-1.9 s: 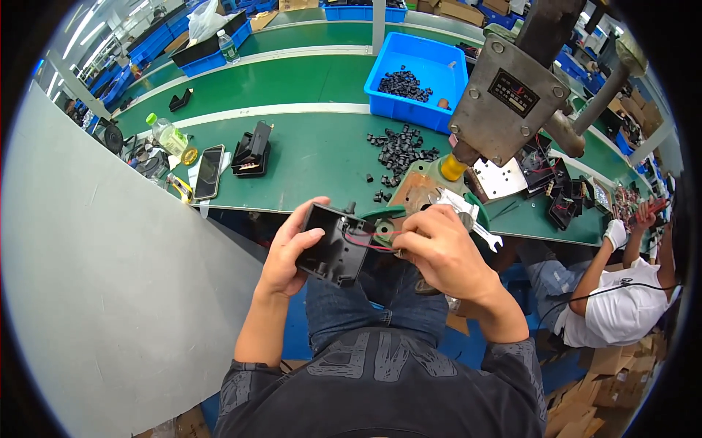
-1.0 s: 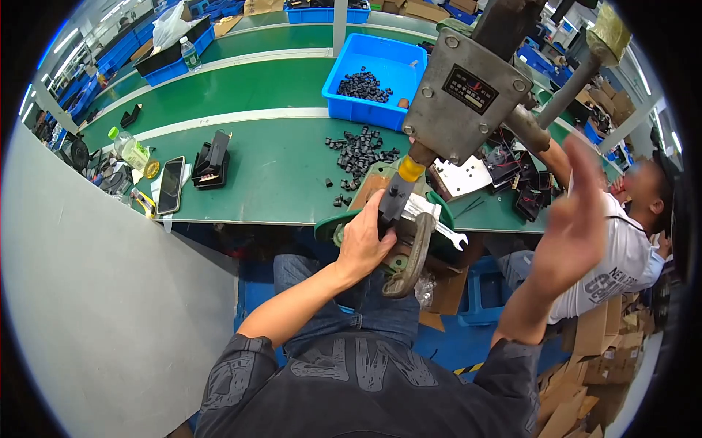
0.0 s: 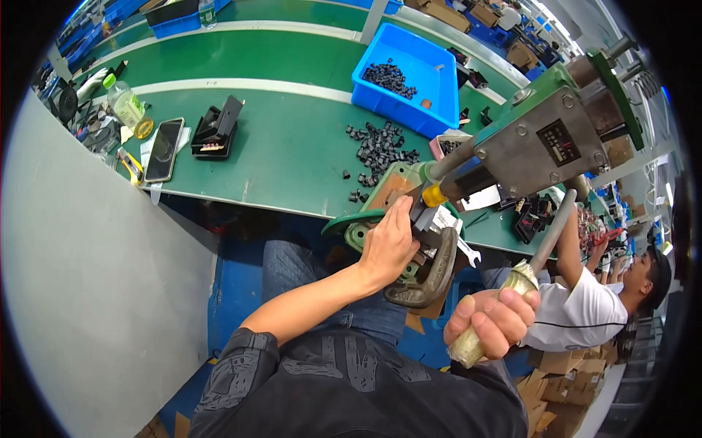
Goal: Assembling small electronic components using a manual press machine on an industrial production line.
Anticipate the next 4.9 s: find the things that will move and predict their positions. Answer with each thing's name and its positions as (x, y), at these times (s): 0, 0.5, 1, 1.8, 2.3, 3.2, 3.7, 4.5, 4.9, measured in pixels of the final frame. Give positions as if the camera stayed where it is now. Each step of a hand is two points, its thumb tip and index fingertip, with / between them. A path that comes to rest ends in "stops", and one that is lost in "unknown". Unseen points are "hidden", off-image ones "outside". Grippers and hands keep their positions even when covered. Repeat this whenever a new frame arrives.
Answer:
black plastic housing with wires: (422, 216) (454, 194) (371, 99) hidden hidden (270, 27) stops
black plastic housing with wires: hidden hidden hidden (436, 110) (465, 133) (488, 228) (387, 281) (407, 274) (339, 235)
press lever with taped handle: (496, 312) (646, 127) stops
left hand: (410, 239)/(409, 199) (357, 185)/(355, 152) (281, 105)/(300, 100) (245, 193)/(242, 183) (253, 203)/(252, 195) (454, 265)/(454, 223) (377, 257)/(390, 222) (372, 249)/(386, 211) (316, 205)/(342, 203)
right hand: (477, 303)/(490, 326) (651, 158)/(631, 121) (486, 169)/(493, 164) (452, 110)/(452, 109) (480, 132)/(478, 129) (463, 254)/(486, 242) (434, 288)/(436, 273) (432, 279)/(435, 273) (473, 181)/(473, 175)

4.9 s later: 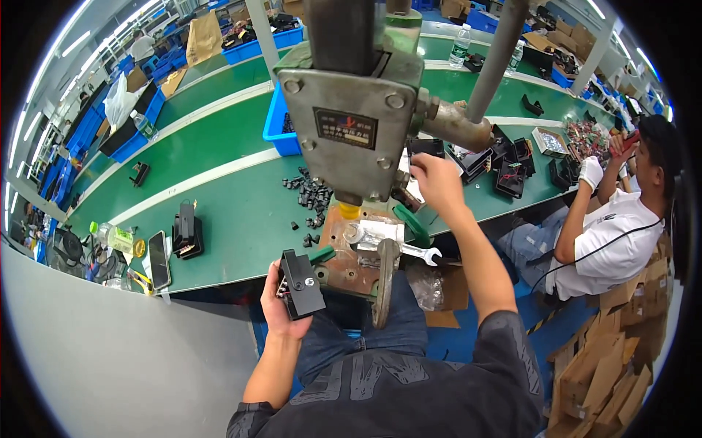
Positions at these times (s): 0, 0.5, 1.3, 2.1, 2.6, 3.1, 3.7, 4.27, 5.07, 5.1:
black plastic housing with wires: (299, 285) (275, 288) (295, 334) (268, 345) (281, 347) (279, 278) (238, 351) (327, 257) (345, 247) (346, 248)
press lever with taped handle: (513, 16) (513, 16) (513, 16) (513, 16) (513, 16) (513, 16) (513, 16) (513, 16) outside outside
small black knob: hidden hidden (411, 259) (354, 292) (318, 279) hidden hidden (344, 221) (361, 214) (362, 215)
left hand: (270, 268)/(292, 257) (267, 269)/(279, 256) (295, 272)/(305, 260) (282, 298)/(283, 281) (279, 297)/(278, 265) (304, 262)/(286, 236) (242, 292)/(249, 272) (352, 256)/(335, 227) (365, 258)/(347, 226) (364, 258)/(346, 225)
right hand: (415, 171)/(414, 164) (379, 157)/(381, 158) (416, 249)/(404, 244) (364, 288)/(358, 281) (345, 295)/(336, 250) (368, 286)/(366, 263) (344, 298)/(334, 293) (379, 312)/(373, 290) unknown

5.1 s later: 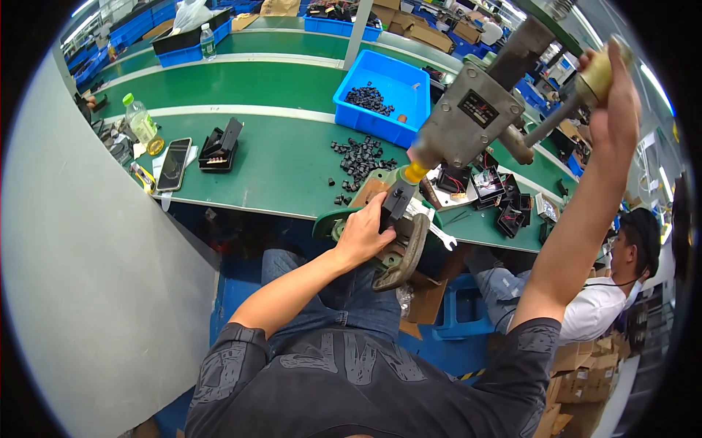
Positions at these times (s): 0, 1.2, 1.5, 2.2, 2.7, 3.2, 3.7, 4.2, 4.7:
black plastic housing with wires: (396, 204) (379, 181) (365, 150) (325, 102) (280, 66) stops
black plastic housing with wires: (453, 177) hidden hidden hidden (443, 187) (477, 182) (361, 231) (353, 255) (329, 228)
press lever with taped handle: (598, 74) (606, 72) (571, 93) stops
left hand: (385, 231)/(379, 197) (391, 237)/(387, 199) (381, 220)/(374, 182) (283, 161)/(291, 143) (296, 175)/(296, 164) (309, 201)/(315, 187) (352, 199)/(368, 196) (342, 212)/(350, 206) (314, 192)/(331, 188)
right hand: (612, 44)/(598, 48) (634, 111)/(615, 81) (482, 122)/(480, 112) (469, 143)/(474, 136) (486, 207)/(486, 201) (498, 183)/(499, 178) (399, 267)/(405, 250) (397, 247)/(400, 239) (431, 178)/(432, 176)

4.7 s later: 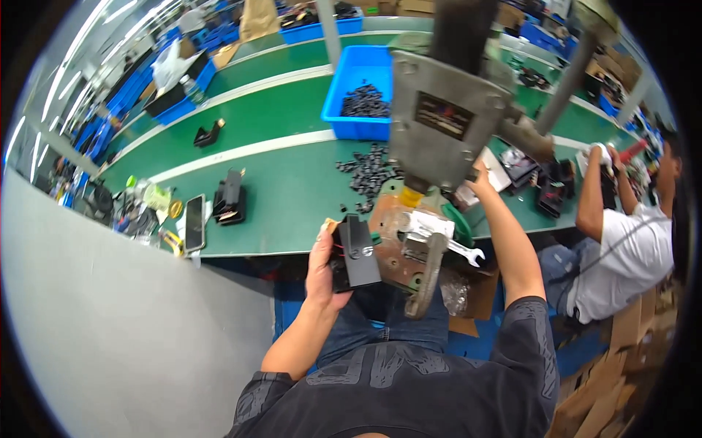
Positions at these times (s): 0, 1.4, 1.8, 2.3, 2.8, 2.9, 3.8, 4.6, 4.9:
black plastic housing with wires: (353, 254) (304, 325) (298, 338) (370, 304) (351, 246) (373, 231) (394, 238) (375, 243) (374, 238)
press lever with taped handle: (595, 16) (595, 16) (595, 16) (595, 16) (595, 16) (595, 16) hidden (495, 332) (662, 232)
small black knob: hidden (435, 276) (426, 285) (407, 249) (349, 206) (379, 203) (407, 209) hidden hidden
left hand: (318, 232)/(337, 223) (370, 268)/(356, 251) (376, 292)/(358, 274) (326, 260)/(322, 247) (361, 251)/(343, 229) (383, 240)/(363, 218) (405, 251)/(393, 214) (413, 250)/(400, 213) (406, 249)/(393, 214)
right hand: (458, 167)/(460, 165) (443, 269)/(435, 268) (430, 281)/(427, 274) (401, 282)/(410, 241) (423, 257)/(427, 222) (442, 255)/(447, 231) unknown

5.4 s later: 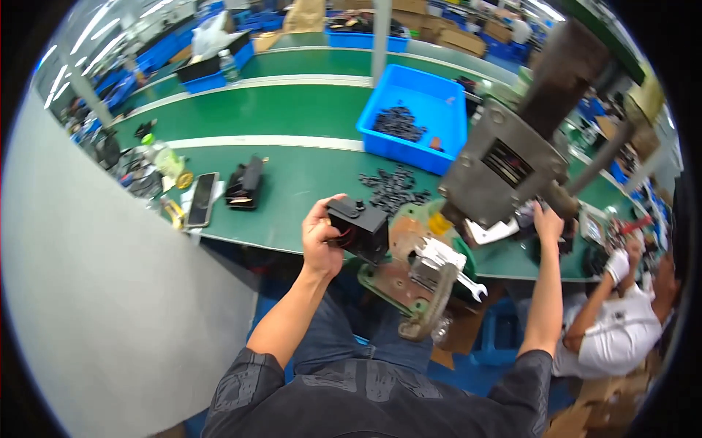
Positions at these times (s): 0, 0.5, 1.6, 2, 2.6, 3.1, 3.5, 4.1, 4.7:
black plastic housing with wires: (358, 228) (164, 150) stops
black plastic housing with wires: (552, 228) (557, 212) (390, 300) (407, 302) (343, 258) (351, 275) (366, 281) (406, 292) (398, 284)
small black knob: hidden hidden hidden hidden hidden hidden (485, 228) (451, 293) (430, 281)
left hand: (336, 234)/(339, 193) (266, 128)/(274, 141) (396, 280)/(411, 259) (396, 283)/(413, 257) (336, 237)/(351, 234) (327, 250)/(341, 241) (344, 254)/(353, 244) (396, 265)/(398, 254) (383, 257)/(384, 250)
right hand: (540, 209)/(549, 206) (542, 207)/(554, 199) (423, 311)/(421, 298) (430, 306)/(426, 299) (472, 190)/(474, 186) (464, 200)/(467, 194) (489, 228)/(484, 221) (458, 293)/(456, 281) (435, 289)/(433, 282)

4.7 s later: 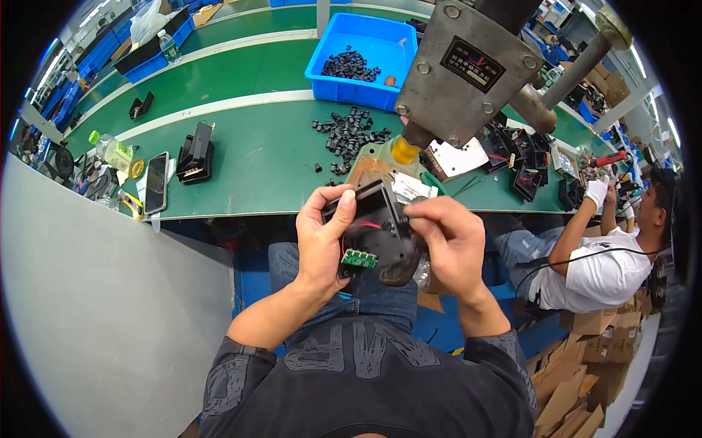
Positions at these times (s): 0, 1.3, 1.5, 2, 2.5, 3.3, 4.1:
black plastic housing with wires: (373, 227) (314, 180) (364, 175) (385, 189) (385, 188) (381, 189) (303, 155)
press lever with taped handle: hidden hidden hidden hidden hidden (474, 286) (616, 39)
small black knob: (408, 219) (364, 166) (358, 160) (384, 174) (394, 170) hidden (294, 137)
left hand: (352, 198)/(352, 191) (294, 187)/(287, 167) (364, 201)/(348, 162) (383, 213)/(372, 174) (389, 214)/(380, 175) (395, 216)/(385, 177) (293, 176)/(285, 139)
right hand: (415, 228)/(412, 220) (408, 203)/(408, 183) (437, 201)/(437, 186) (483, 222)/(485, 208) unknown

